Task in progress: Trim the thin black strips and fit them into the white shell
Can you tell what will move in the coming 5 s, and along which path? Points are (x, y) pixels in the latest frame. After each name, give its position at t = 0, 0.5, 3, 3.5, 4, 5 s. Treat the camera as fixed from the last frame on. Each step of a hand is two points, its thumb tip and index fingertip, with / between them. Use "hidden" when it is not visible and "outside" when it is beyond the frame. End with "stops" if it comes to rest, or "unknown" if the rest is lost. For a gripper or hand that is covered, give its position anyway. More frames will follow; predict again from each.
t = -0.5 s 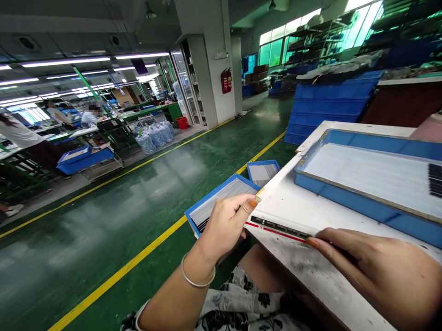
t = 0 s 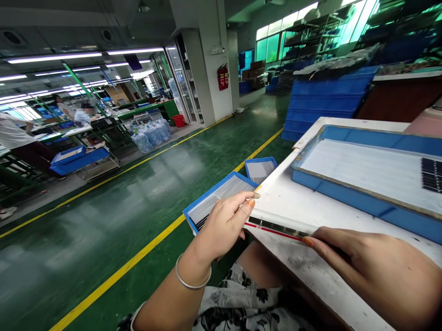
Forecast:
white train-shaped shell with red stripe: (294, 226) (308, 224) (323, 211) (312, 199) (305, 196) (305, 196)
thin black strip: (298, 234) (316, 234) (320, 223) (318, 229) (316, 238) (287, 311)
left hand: (254, 200)/(260, 200) (260, 210)/(258, 196) (253, 206)/(252, 193) (262, 191)/(265, 179) (302, 207)/(298, 197) (319, 290)/(313, 307)
right hand: (307, 244)/(314, 252) (314, 235)/(314, 237) unknown

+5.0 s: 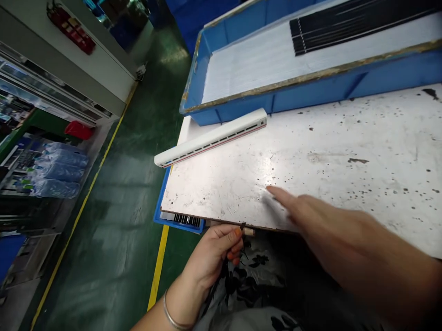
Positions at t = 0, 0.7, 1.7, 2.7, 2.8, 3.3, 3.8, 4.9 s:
thin black strip: (227, 274) (231, 268) (232, 263) (230, 266) stops
left hand: (245, 228)/(251, 240) (253, 228)/(250, 241) (254, 226)/(241, 251) stops
right hand: (311, 225)/(273, 192) (300, 261)/(257, 220) (299, 260)/(256, 223) (294, 259)/(256, 221) (295, 262)/(256, 222) (296, 260)/(257, 222) (294, 262)/(256, 223) (298, 259)/(256, 223)

